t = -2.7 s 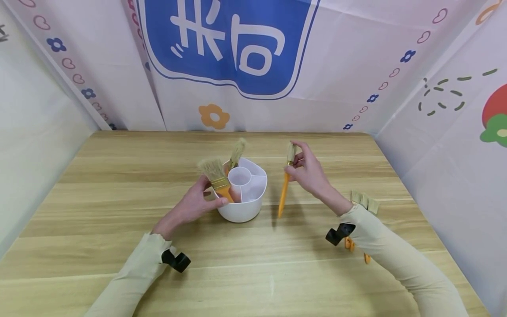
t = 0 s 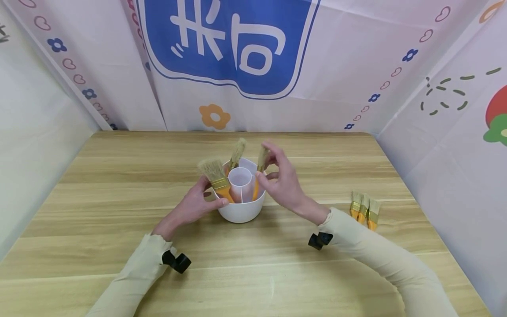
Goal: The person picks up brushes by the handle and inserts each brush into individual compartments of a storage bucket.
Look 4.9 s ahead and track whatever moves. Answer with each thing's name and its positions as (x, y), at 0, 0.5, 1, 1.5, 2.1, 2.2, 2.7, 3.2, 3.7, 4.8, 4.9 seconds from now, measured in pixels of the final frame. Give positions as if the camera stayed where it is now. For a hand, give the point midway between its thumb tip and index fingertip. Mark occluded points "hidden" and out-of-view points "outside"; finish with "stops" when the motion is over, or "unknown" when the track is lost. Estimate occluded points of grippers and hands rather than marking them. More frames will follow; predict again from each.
orange-handled paintbrush: (259, 175) (245, 188) (243, 191) (242, 191) (243, 196) stops
orange-handled paintbrush: (354, 215) (354, 215) (354, 215) (354, 215) (354, 215) (354, 215) (354, 215) (354, 215) (354, 215) (343, 217) (341, 216)
right hand: (252, 159) (233, 184) (229, 188) (233, 186) (253, 180) (256, 180) (281, 179) (306, 186) (317, 190) (337, 192) (335, 192)

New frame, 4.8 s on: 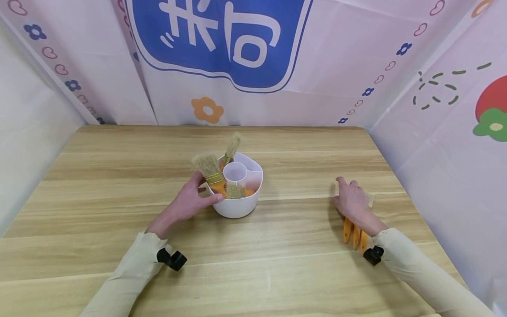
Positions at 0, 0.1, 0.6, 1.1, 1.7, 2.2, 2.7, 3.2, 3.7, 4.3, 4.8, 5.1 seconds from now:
orange-handled paintbrush: (345, 214) (344, 213) (330, 210) (322, 208) (323, 206) (322, 198) (313, 186) (303, 182) (296, 179) (290, 179) (286, 177) (284, 174)
right hand: (331, 187) (329, 187) (317, 186) (306, 185) (311, 181) (312, 175) (306, 162) (298, 158) (291, 156) (286, 156) (282, 155) (282, 152)

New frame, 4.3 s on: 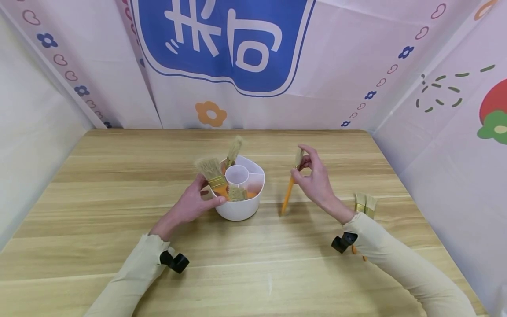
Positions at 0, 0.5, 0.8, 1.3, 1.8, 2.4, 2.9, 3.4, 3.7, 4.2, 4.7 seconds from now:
orange-handled paintbrush: (292, 181) (287, 180) (285, 176) (284, 167) (283, 162) (283, 158) (268, 169) (258, 180) stops
right hand: (288, 159) (284, 157) (284, 154) (284, 146) (285, 141) (288, 136) (267, 148) (252, 162) (253, 164) (255, 163) (275, 165)

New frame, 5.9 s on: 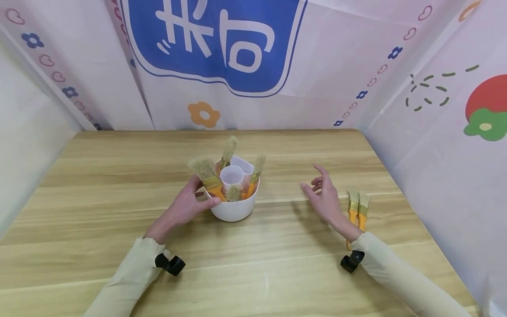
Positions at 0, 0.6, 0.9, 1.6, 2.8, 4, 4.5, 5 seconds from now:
orange-handled paintbrush: (353, 218) (353, 218) (353, 218) (341, 214) (310, 208) (312, 208) (312, 214) (306, 198)
right hand: (300, 174) (321, 178) (325, 182) (321, 185) (308, 184) (306, 188) (304, 189) (301, 176)

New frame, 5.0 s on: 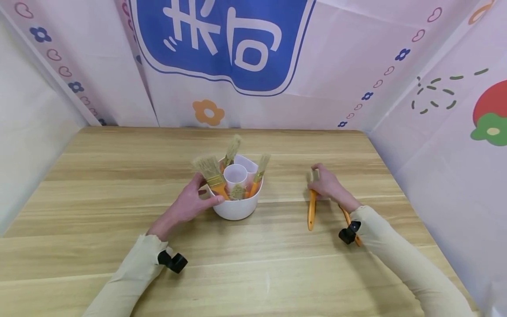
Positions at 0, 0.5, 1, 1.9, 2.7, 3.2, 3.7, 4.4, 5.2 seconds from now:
orange-handled paintbrush: (312, 199) (306, 195) (298, 195) (287, 188) (281, 175) (280, 161) (275, 152) (263, 149) (232, 169)
right hand: (304, 177) (297, 172) (287, 172) (279, 163) (279, 150) (283, 137) (281, 129) (268, 129) (217, 162)

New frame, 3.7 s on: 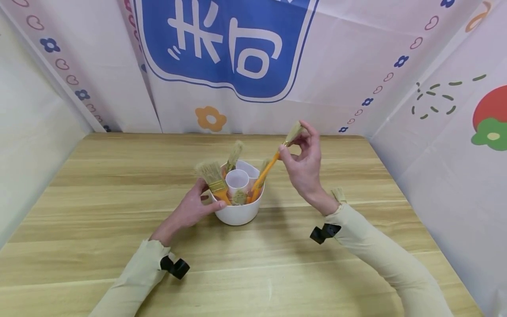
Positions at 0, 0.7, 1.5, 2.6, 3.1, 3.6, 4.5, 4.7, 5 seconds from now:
orange-handled paintbrush: (276, 157) (265, 154) (234, 173) (232, 176) stops
orange-handled paintbrush: (341, 198) (341, 198) (341, 198) (341, 198) (341, 198) (341, 198) (341, 198) (341, 198) (353, 217)
right hand: (282, 135) (270, 135) (220, 166) (223, 163) (256, 148) (281, 153) (314, 179) (323, 187) (328, 192)

